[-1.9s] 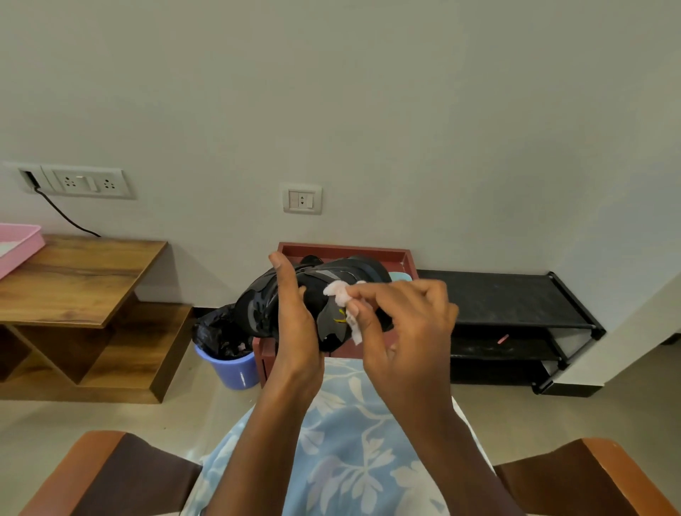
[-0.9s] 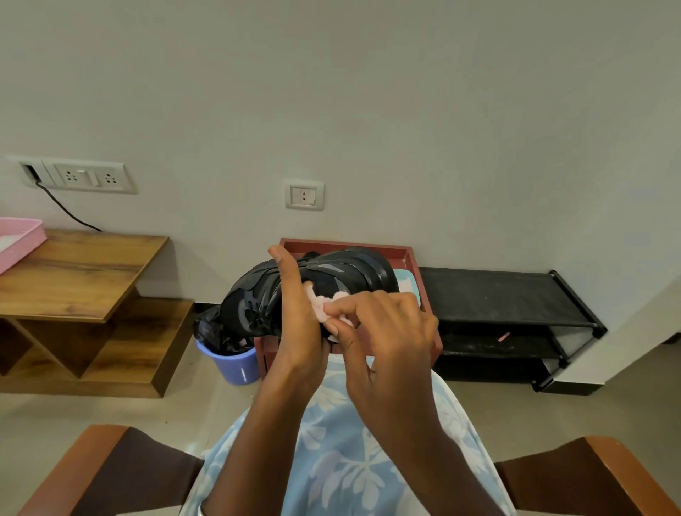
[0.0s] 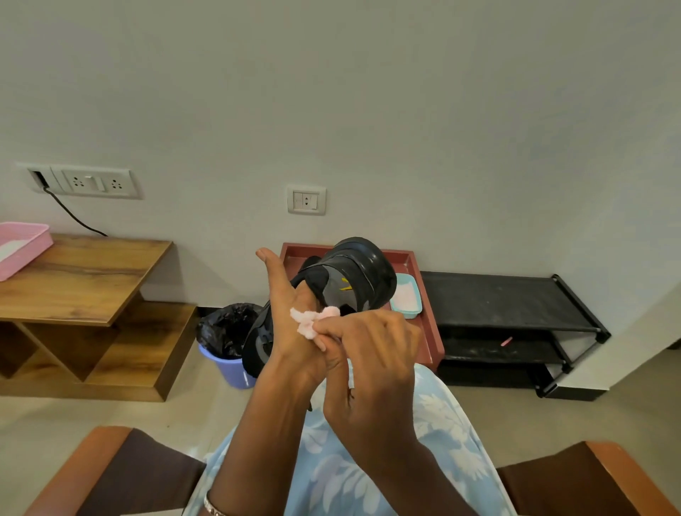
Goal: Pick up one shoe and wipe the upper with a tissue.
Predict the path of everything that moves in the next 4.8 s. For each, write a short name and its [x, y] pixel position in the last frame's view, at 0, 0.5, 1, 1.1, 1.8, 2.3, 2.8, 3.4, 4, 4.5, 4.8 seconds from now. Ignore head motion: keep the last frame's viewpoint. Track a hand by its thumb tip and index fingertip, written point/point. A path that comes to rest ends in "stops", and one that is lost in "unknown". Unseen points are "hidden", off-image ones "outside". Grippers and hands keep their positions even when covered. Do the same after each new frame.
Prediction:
black lace-up sneaker: [322, 296] [313, 298] [322, 297] [325, 297] [350, 308] [356, 322] [359, 324] [360, 319] [363, 323] [357, 304] [357, 305]
crumpled white tissue: [313, 319] [334, 290] [347, 276] [335, 273] [348, 260] [342, 270] [352, 273] [348, 291] [358, 254] [368, 261] [362, 243]
left hand: [272, 250]/[339, 266] [281, 243]/[340, 293] [296, 243]/[372, 265] [291, 240]/[358, 256] [342, 240]/[387, 262] [319, 226]/[371, 254] [321, 237]/[370, 248] [308, 239]/[361, 246] [331, 244]/[379, 247] [341, 244]/[393, 256] [349, 251]/[384, 252]
right hand: [332, 328]/[327, 319] [345, 302]/[349, 290] [362, 270]/[355, 264] [353, 266]/[343, 263] [368, 254]/[357, 250] [359, 266]/[352, 255] [376, 273]/[369, 265] [364, 302]/[362, 295] [378, 255]/[372, 244] [386, 265]/[381, 258] [384, 258]/[381, 251]

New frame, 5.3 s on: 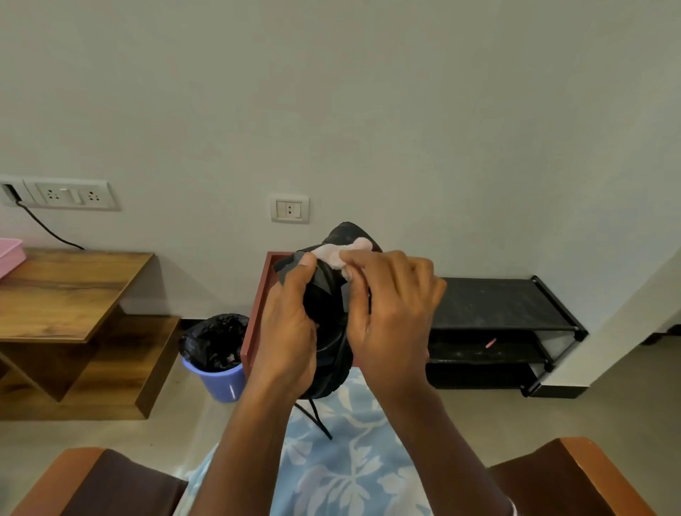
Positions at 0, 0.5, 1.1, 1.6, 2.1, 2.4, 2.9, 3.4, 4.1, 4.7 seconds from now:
black lace-up sneaker: [331, 313] [326, 316] [328, 317] [333, 318] [331, 316] [333, 316] [333, 317] [334, 320] [336, 326] [329, 322]
crumpled white tissue: [340, 253] [342, 288] [343, 263] [347, 252] [356, 266] [361, 251] [354, 252] [357, 264] [346, 268] [339, 276]
left hand: [313, 258]/[358, 255] [283, 254]/[314, 253] [288, 257]/[319, 251] [310, 260]/[345, 253] [313, 260]/[347, 260] [316, 261]/[349, 257] [313, 260]/[342, 256] [303, 259]/[333, 256] [276, 258]/[310, 255] [268, 257]/[303, 253]
right hand: [362, 266]/[355, 257] [356, 298]/[354, 290] [353, 281]/[354, 277] [361, 256]/[356, 250] [368, 268]/[365, 262] [376, 260]/[377, 254] [368, 250]/[368, 243] [369, 267]/[374, 262] [359, 269]/[359, 261] [353, 283]/[352, 272]

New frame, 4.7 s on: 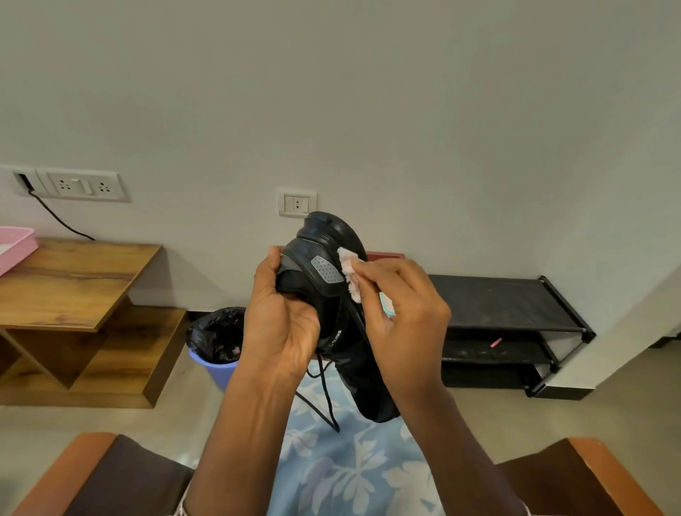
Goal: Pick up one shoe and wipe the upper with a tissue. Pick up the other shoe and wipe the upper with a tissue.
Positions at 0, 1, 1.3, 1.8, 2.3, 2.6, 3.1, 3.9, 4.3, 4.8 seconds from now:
black lace-up sneaker: [338, 316] [330, 314] [331, 313] [321, 299] [341, 323] [330, 315] [329, 303] [358, 300] [349, 315] [347, 315]
crumpled white tissue: [350, 270] [357, 323] [333, 301] [315, 326] [325, 259] [351, 310] [363, 311] [450, 300] [408, 303] [381, 301]
left hand: [280, 250]/[314, 246] [275, 249]/[310, 244] [272, 249]/[313, 243] [264, 249]/[309, 241] [299, 258]/[327, 251] [279, 252]/[310, 247] [282, 237]/[313, 230] [394, 274]/[378, 276] [360, 316]/[355, 304] [357, 306]/[350, 300]
right hand: [364, 278]/[363, 266] [358, 315]/[352, 304] [344, 311]/[336, 297] [324, 336]/[320, 335] [347, 270]/[334, 259] [364, 306]/[356, 302] [381, 308]/[369, 314] [452, 297]/[458, 283] [409, 298]/[414, 289] [382, 297]/[386, 290]

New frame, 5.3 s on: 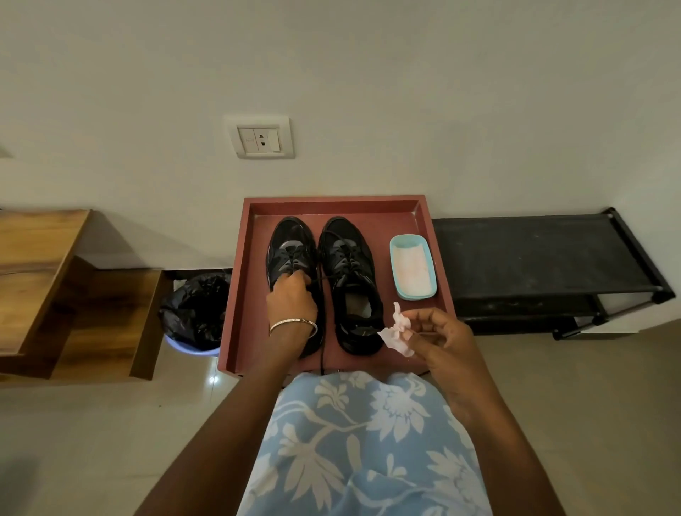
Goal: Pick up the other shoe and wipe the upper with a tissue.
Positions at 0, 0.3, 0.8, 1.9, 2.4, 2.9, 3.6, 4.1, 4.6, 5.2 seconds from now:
black lace-up sneaker: [293, 279] [293, 279] [293, 279] [293, 282] [280, 260] [337, 268] [362, 332] [351, 346] [352, 356] [354, 347]
crumpled white tissue: [397, 334] [411, 319] [413, 302] [397, 328] [360, 337] [394, 440] hidden hidden hidden hidden
left hand: [302, 292]/[305, 278] [372, 326]/[374, 316] [383, 320]/[389, 317] [296, 270]/[302, 269] [241, 308]/[263, 279] [238, 445]/[327, 394] unknown
right hand: [399, 329]/[403, 317] [412, 309]/[421, 297] [415, 295]/[424, 285] [402, 328]/[405, 313] [375, 359]/[379, 325] [410, 482]/[428, 439] unknown

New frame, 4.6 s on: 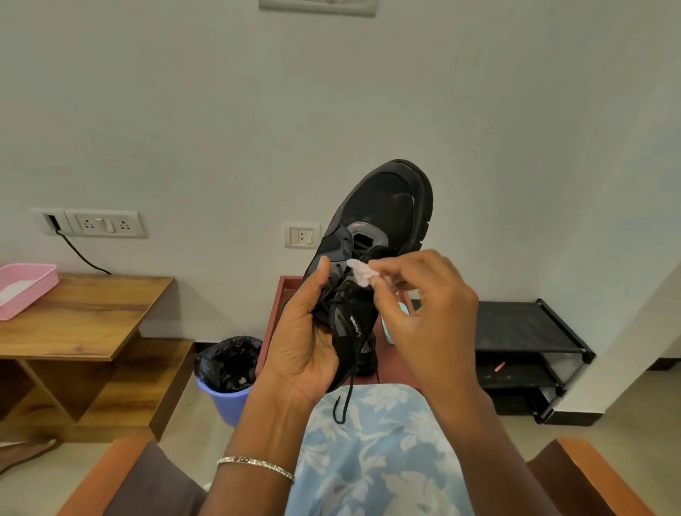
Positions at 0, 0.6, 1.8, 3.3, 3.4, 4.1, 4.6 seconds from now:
black lace-up sneaker: [360, 266] [360, 272] [349, 276] [329, 278] [328, 278] [324, 274] [335, 279]
crumpled white tissue: [362, 272] [361, 280] [329, 346] [327, 366] [327, 329] [335, 306] [342, 284]
left hand: [334, 264]/[364, 267] [338, 271]/[368, 277] [326, 277]/[362, 280] [303, 276]/[331, 272] [304, 276]/[335, 273] [299, 276]/[335, 271] [312, 279]/[345, 276]
right hand: [377, 277]/[376, 263] [375, 289]/[370, 275] [329, 349]/[327, 334] [327, 365]/[325, 351] [331, 335]/[331, 322] [339, 318]/[337, 304] [348, 289]/[347, 279]

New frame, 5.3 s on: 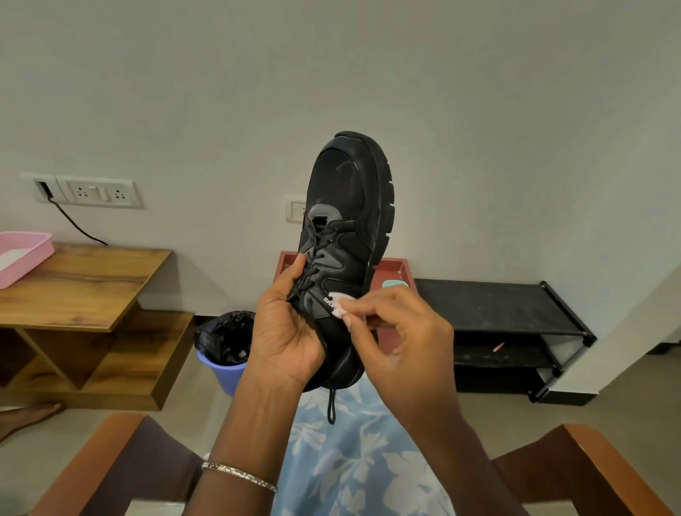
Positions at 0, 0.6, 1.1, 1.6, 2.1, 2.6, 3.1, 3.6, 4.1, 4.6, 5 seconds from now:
black lace-up sneaker: [338, 257] [336, 257] [339, 261] [346, 265] [352, 268] [352, 271] [352, 271] [355, 273] [358, 282] [343, 272] [322, 268]
crumpled white tissue: [339, 304] [343, 303] [345, 312] [348, 296] [331, 303] [347, 281] [354, 276] [362, 255] [361, 272] [365, 266] [339, 316]
left hand: [314, 257]/[348, 255] [314, 257]/[349, 256] [316, 259]/[350, 258] [322, 262]/[355, 260] [325, 264]/[361, 266] [328, 268]/[359, 269] [329, 266]/[361, 266] [337, 269]/[362, 267] [341, 273]/[365, 272] [318, 264]/[350, 259] [301, 258]/[338, 253]
right hand: [354, 309]/[352, 297] [354, 302]/[356, 289] [355, 320]/[356, 305] [356, 306]/[356, 291] [347, 311]/[342, 299] [362, 296]/[356, 285] [372, 286]/[366, 273] [374, 273]/[371, 260] [380, 284]/[374, 272] [371, 284]/[372, 271] [353, 317]/[350, 301]

